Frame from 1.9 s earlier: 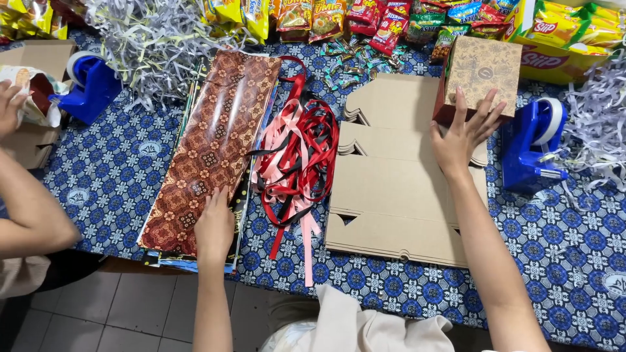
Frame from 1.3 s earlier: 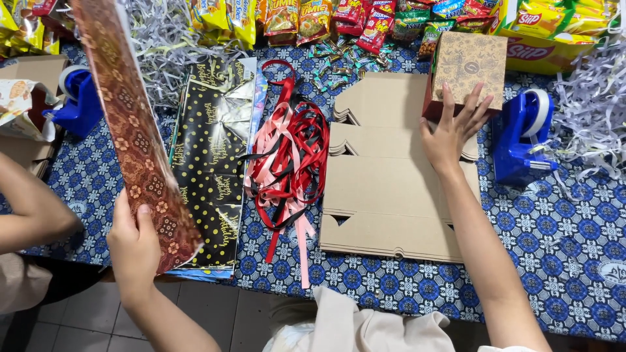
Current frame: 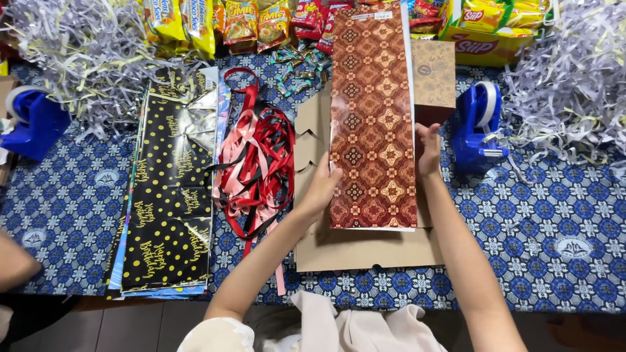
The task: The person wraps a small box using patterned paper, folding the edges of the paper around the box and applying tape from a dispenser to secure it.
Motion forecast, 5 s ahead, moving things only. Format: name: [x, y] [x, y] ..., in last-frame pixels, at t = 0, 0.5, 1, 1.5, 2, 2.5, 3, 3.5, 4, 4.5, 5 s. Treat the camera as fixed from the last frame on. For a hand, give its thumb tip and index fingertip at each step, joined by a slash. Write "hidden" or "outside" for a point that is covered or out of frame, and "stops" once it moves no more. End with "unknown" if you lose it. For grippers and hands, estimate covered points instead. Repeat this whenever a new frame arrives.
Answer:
brown batik-patterned wrapping paper: [373, 122] [381, 118] [373, 124] [374, 155] [348, 142] [344, 153] [350, 157] [354, 154] [352, 157] [350, 160] [376, 164]
small brown floral-print box: [430, 80] [430, 80] [430, 80] [430, 80] [430, 80] [430, 80] [430, 80] [430, 80] [430, 80] [442, 74] [494, 93]
left hand: [340, 169]/[327, 153] [350, 166]/[336, 136] [345, 162]/[333, 130] [355, 172]/[349, 138] [345, 172]/[335, 138] [315, 156]/[311, 166] [287, 167]/[267, 155] [373, 176]/[372, 147] unknown
right hand: [447, 125]/[409, 140] [414, 119]/[408, 131] [406, 122]/[402, 134] [393, 133]/[376, 127] [348, 146]/[343, 141] [370, 149]/[366, 149] [416, 180]/[424, 187] [417, 176]/[429, 174] [450, 108]/[451, 125] [472, 87]/[502, 86] [567, 105]/[543, 78]

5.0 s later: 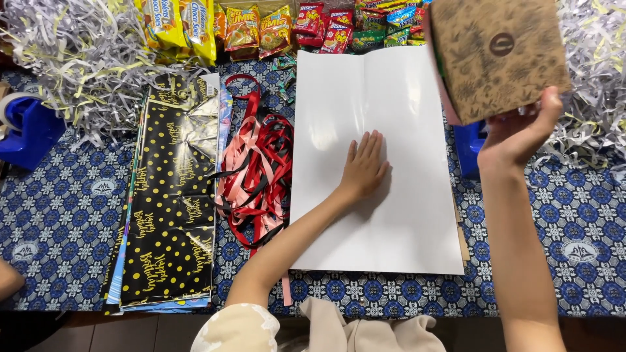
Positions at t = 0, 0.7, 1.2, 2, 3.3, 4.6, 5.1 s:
brown batik-patterned wrapping paper: [374, 158] [361, 167] stops
small brown floral-print box: [496, 57] [367, 145] [362, 144] [366, 147] [366, 145] [362, 146] [367, 152]
left hand: [386, 162]/[379, 135] [312, 166]/[306, 135] [338, 186]/[333, 155] [335, 189]/[338, 163] [349, 219]/[336, 191] [322, 238]/[313, 209] [323, 237]/[313, 209]
right hand: [553, 94]/[531, 72] [407, 122]/[403, 128] [409, 165]/[415, 130] [382, 180]/[384, 171] [380, 184]/[384, 155] [401, 177]/[383, 151] [393, 179]/[387, 161]

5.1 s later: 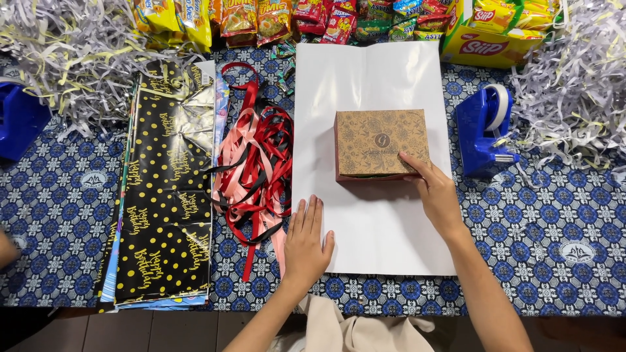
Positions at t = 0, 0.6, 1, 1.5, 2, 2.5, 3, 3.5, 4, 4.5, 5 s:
brown batik-patterned wrapping paper: [374, 158] [374, 158] [374, 158] [374, 158] [374, 158] [374, 158] [380, 170] [377, 151] stops
small brown floral-print box: [381, 145] [381, 150] [381, 150] [378, 155] [374, 155] [374, 154] [375, 157] [376, 159] [375, 133] stops
left hand: [330, 232]/[321, 202] [331, 233]/[320, 204] [339, 181]/[330, 187] [380, 191]/[401, 157] [378, 190]/[395, 156] [378, 190]/[395, 157] [386, 156]/[393, 155] [382, 142]/[377, 129] [378, 135]/[386, 133] [363, 156]/[380, 133] [360, 157]/[368, 130]
right hand: [406, 173]/[400, 154] [408, 218]/[451, 178] [372, 281]/[371, 243] [374, 277]/[372, 244] [379, 276]/[371, 243] [377, 276]/[371, 243] [387, 263]/[375, 247] [386, 215]/[404, 207] [380, 141]/[389, 136] [378, 141]/[393, 141] [372, 140]/[383, 121]

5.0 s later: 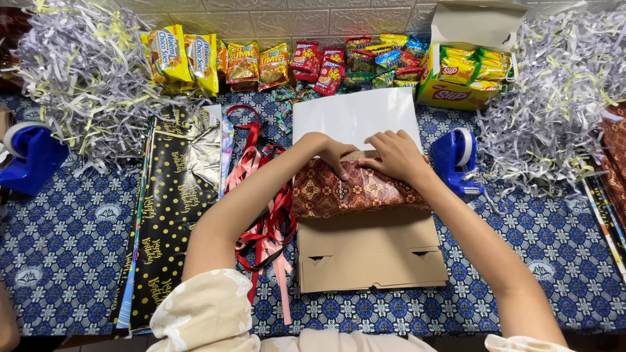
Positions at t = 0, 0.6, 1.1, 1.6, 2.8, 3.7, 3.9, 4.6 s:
left hand: [347, 177]/[355, 152] [291, 203]/[296, 193] [287, 203]/[290, 209] [294, 223]/[279, 187] [370, 223]/[378, 196] [369, 220]/[374, 194] [354, 199]/[347, 175] [376, 214]/[370, 183]
right hand: [358, 161]/[368, 144] [353, 161]/[373, 160] [353, 162]/[373, 161] [353, 161]/[374, 162] [391, 140]/[391, 143] [379, 199]/[383, 173] stops

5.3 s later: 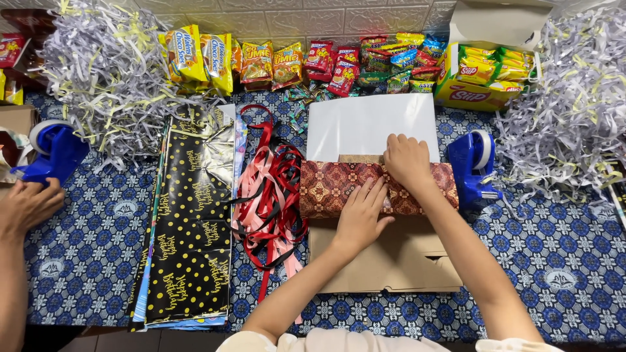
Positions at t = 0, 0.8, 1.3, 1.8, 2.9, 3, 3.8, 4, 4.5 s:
left hand: [393, 221]/[386, 186] [395, 215]/[383, 184] [395, 214]/[382, 184] [396, 213]/[384, 184] [396, 215]/[386, 185] [395, 216]/[387, 185] [376, 186]/[384, 178] [375, 187]/[385, 179] [370, 188]/[383, 181]
right hand: [389, 150]/[391, 148] [370, 100]/[373, 82] [365, 100]/[372, 97] [371, 99]/[369, 100] [393, 150]/[387, 146] [395, 161]/[390, 158] [388, 144]/[380, 131] [370, 142]/[369, 135] [351, 129]/[336, 121]

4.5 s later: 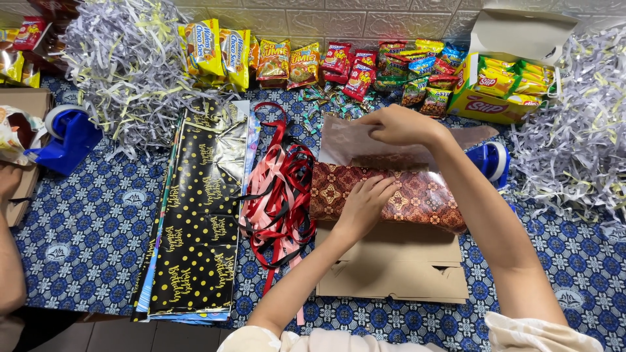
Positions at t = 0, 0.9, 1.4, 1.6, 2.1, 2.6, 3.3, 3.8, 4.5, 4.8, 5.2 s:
left hand: [381, 195]/[395, 189] [387, 193]/[397, 186] [388, 193]/[390, 192] [388, 196]/[389, 195] [360, 194]/[348, 190] [330, 155]/[342, 153] [325, 154]/[324, 145] [327, 154]/[328, 147] [318, 170]/[315, 180] [331, 183]/[330, 182] [335, 183]/[334, 175]
right hand: [368, 136]/[353, 127] [402, 164]/[401, 165] [401, 204]/[388, 178] [398, 203]/[388, 178] [376, 213]/[384, 178] [373, 223]/[381, 178] [378, 223]/[378, 180] stops

